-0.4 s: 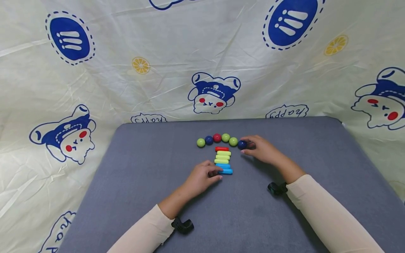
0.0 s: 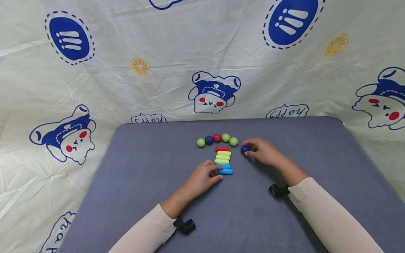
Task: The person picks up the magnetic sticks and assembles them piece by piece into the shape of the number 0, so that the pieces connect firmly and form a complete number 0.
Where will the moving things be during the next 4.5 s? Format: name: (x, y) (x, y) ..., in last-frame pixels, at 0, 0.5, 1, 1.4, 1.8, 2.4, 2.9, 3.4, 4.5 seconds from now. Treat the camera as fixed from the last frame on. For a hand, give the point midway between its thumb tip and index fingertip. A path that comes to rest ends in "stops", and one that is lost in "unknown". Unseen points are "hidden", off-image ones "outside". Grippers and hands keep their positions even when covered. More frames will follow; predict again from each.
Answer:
dark blue magnetic ball: (246, 150) (246, 161) (243, 169) (240, 173) stops
left hand: (230, 173) (229, 174) (229, 174) (229, 173) (229, 173) (229, 173) (224, 167) (210, 150) (210, 142)
right hand: (250, 149) (251, 160) (249, 168) (245, 171) stops

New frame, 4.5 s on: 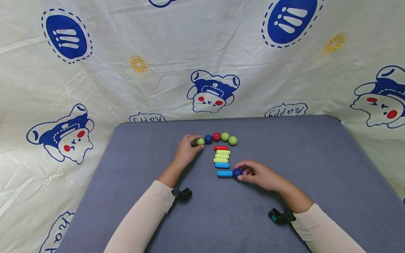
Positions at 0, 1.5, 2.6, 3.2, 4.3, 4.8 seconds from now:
green magnetic ball: (200, 142) (208, 173) (212, 173) stops
light blue magnetic stick: (222, 165) (222, 165) (222, 165) (222, 165) (222, 163) (208, 160)
left hand: (209, 142) (216, 171) (220, 170) (226, 163) (227, 163) (214, 161)

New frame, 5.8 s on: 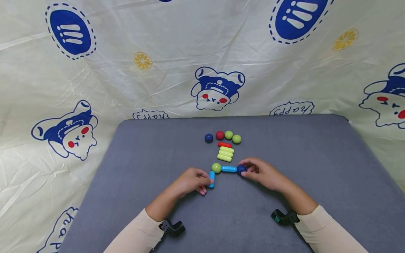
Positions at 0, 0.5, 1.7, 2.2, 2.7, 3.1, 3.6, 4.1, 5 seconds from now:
dark blue magnetic ball: (209, 138) (209, 138) (209, 138) (209, 138) (209, 138) (209, 138) (207, 145) (204, 162) (211, 194)
left hand: (219, 182) (222, 182) (222, 181) (215, 163) (214, 141) (218, 136) (217, 143) (214, 161) (223, 191)

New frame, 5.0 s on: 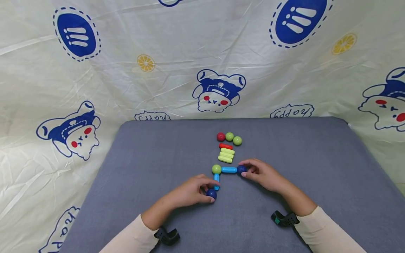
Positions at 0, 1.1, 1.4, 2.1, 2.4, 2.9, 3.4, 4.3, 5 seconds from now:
yellow-green magnetic stick: (225, 160) (225, 160) (225, 160) (225, 160) (225, 160) (225, 160) (226, 159) (223, 158) (206, 160)
left hand: (224, 192) (227, 194) (226, 194) (227, 193) (227, 181) (228, 158) (233, 159) (230, 158) (213, 158)

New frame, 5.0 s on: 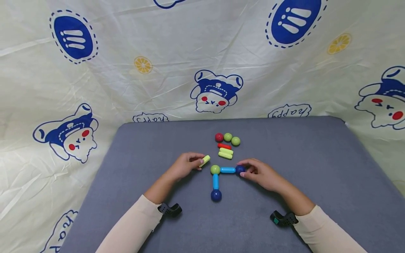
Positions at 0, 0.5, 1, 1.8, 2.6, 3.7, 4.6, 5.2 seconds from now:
light blue magnetic stick: (216, 182) (216, 182) (216, 175) stops
dark blue magnetic ball: (216, 195) (216, 195) (215, 188) stops
yellow-green magnetic stick: (204, 161) (202, 166) (202, 181) (212, 199) stops
left hand: (212, 159) (209, 165) (211, 180) (221, 198) (224, 197) (225, 185) stops
right hand: (245, 168) (246, 168) (245, 163) (245, 162) (244, 163) (244, 162) (244, 140) (245, 141)

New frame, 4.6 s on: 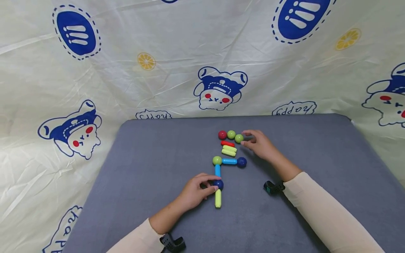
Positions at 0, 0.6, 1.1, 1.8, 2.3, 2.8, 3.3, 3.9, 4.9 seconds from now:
green magnetic ball: (239, 138) (242, 140) (255, 159) (241, 198) (225, 218) (218, 215) stops
right hand: (248, 137) (249, 138) (261, 157) (246, 196) (230, 216) (224, 214) (224, 211) (223, 210) (235, 155)

